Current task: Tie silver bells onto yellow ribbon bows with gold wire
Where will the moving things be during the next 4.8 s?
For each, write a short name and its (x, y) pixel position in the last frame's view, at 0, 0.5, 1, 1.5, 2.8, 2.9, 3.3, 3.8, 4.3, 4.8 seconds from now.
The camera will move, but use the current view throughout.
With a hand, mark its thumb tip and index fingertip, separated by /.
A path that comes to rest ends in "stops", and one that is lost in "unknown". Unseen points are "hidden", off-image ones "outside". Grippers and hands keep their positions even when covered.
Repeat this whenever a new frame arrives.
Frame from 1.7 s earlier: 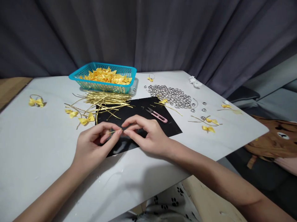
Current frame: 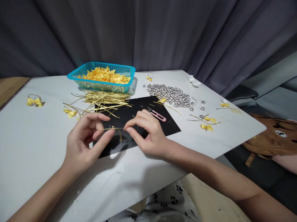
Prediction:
gold twist wire: (118, 131) (127, 136) (124, 130) (128, 137) (122, 136) (113, 127) (119, 135) (122, 137) (121, 125) (141, 121)
thin gold cord: (110, 129) (117, 130) (114, 125) hidden (123, 123) (123, 121) (125, 120) (127, 120) (115, 124) (116, 123)
left hand: (112, 129)/(109, 120) (112, 131)/(112, 132) (109, 129)/(107, 127) (114, 130)/(114, 130) (112, 127)/(112, 129) (111, 127)/(110, 129) (113, 128)/(112, 130) (117, 129)/(116, 132) (113, 123)/(112, 124) (110, 119)/(107, 123)
right hand: (128, 126)/(127, 132) (127, 128)/(124, 131) (127, 126)/(124, 129) (126, 129)/(123, 135) (131, 122)/(133, 126) (132, 120)/(134, 124) (132, 118)/(135, 120) (134, 113)/(136, 116) (123, 128)/(125, 128) (139, 116)/(139, 110)

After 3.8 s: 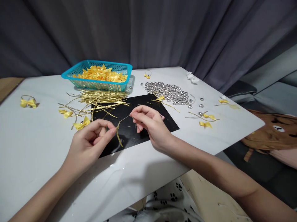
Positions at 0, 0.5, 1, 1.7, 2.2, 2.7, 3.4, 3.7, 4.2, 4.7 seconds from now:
gold twist wire: (119, 137) (118, 124) (139, 120) (123, 132) (124, 141) (125, 138) (129, 132) (129, 132) (124, 148) hidden
thin gold cord: (123, 119) (111, 124) (112, 122) hidden hidden (119, 127) hidden hidden hidden hidden
left hand: (113, 128)/(113, 132) (109, 123)/(108, 124) (106, 119)/(104, 123) (122, 127)/(118, 133) (123, 129)/(118, 136) (120, 128)/(116, 135) (119, 126)/(115, 131) (118, 126)/(116, 131) (117, 126)/(116, 129) (119, 128)/(120, 132)
right hand: (130, 112)/(132, 115) (120, 128)/(122, 127) (136, 114)/(136, 109) (123, 125)/(123, 126) (122, 127)/(124, 130) (122, 124)/(124, 126) (146, 99)/(150, 102) (142, 110)/(137, 109) (131, 149)/(128, 147) (131, 106)/(130, 109)

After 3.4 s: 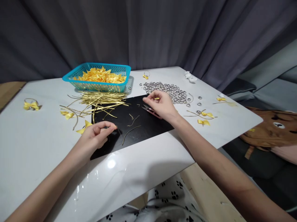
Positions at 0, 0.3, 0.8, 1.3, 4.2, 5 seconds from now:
gold twist wire: (129, 131) (129, 131) (124, 146) hidden (39, 121) (39, 121)
left hand: (118, 125)/(116, 130) (118, 126)/(116, 130) (117, 125)/(116, 128) (119, 127)/(120, 131) (121, 132)/(124, 137) (117, 126)/(117, 131)
right hand: (144, 99)/(148, 101) (141, 109)/(136, 109) (131, 147)/(128, 146) (130, 106)/(129, 109) (137, 103)/(134, 97) (124, 115)/(126, 123)

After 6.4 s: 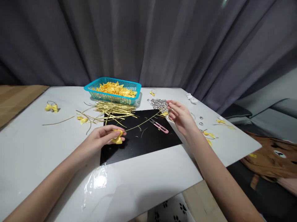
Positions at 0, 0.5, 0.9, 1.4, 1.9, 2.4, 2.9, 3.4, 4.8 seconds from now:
yellow ribbon bow with bell: (118, 136) (122, 134) (128, 137) (125, 132) (127, 133) (127, 134) (126, 133) (131, 136) (131, 137)
thin gold cord: (143, 123) (136, 133) (142, 138) (151, 121) (152, 135) (137, 140) (141, 146) (140, 148) (139, 154)
left hand: (123, 130)/(124, 131) (120, 133)/(118, 132) (122, 139)/(119, 141) (119, 135)/(120, 140) (119, 134)/(120, 139) (120, 135)/(122, 142) (126, 134)/(111, 138) (130, 142)/(118, 141) (129, 136)/(123, 147)
right hand: (168, 104)/(166, 104) (145, 125)/(144, 127) (149, 119)/(148, 122) (188, 96)/(187, 99) (177, 113)/(176, 116) (141, 143)/(142, 143) (132, 134)/(133, 133) (133, 134)/(135, 135) (132, 136)/(136, 137)

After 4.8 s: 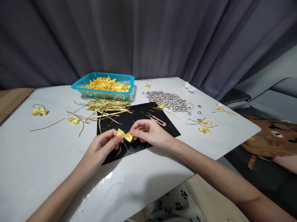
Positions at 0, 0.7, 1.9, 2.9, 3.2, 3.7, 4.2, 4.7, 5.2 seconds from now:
yellow ribbon bow with bell: (124, 135) (127, 137) (121, 137) (118, 130) (106, 123) (106, 126) (106, 130) (113, 135) (114, 134)
thin gold cord: (135, 152) (130, 151) (140, 146) (124, 139) (131, 118) (129, 120) (127, 128) (130, 127) (125, 124)
left hand: (122, 135)/(118, 146) (125, 139)/(119, 151) (119, 137)/(111, 147) (114, 131)/(113, 139) (104, 127)/(102, 135) unknown
right hand: (126, 134)/(130, 135) (124, 139)/(127, 141) (142, 125)/(135, 116) (126, 138)/(127, 138) (149, 116)/(150, 122) (154, 116)/(155, 118) (142, 119)/(138, 118) (115, 146)/(114, 148) (127, 111)/(126, 111)

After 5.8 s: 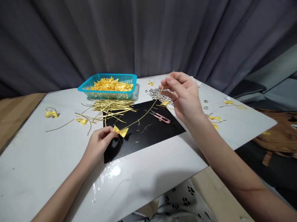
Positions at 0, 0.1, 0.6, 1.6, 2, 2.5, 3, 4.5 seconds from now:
yellow ribbon bow with bell: (120, 131) (119, 132) (107, 129) (123, 133) stops
thin gold cord: (146, 114) (146, 118) (133, 123) (143, 124) stops
left hand: (117, 133)/(115, 138) (115, 133)/(114, 139) (100, 125)/(98, 132) (114, 125)/(112, 118) (104, 117)/(106, 119) (107, 106)/(108, 106) (113, 115)/(116, 109) (108, 117)/(110, 119)
right hand: (165, 76)/(163, 80) (159, 87)/(160, 88) (153, 112)/(154, 112) (115, 112)/(116, 108) (122, 103)/(124, 100) (140, 88)/(135, 86) (128, 100)/(123, 101) (130, 114)/(129, 117)

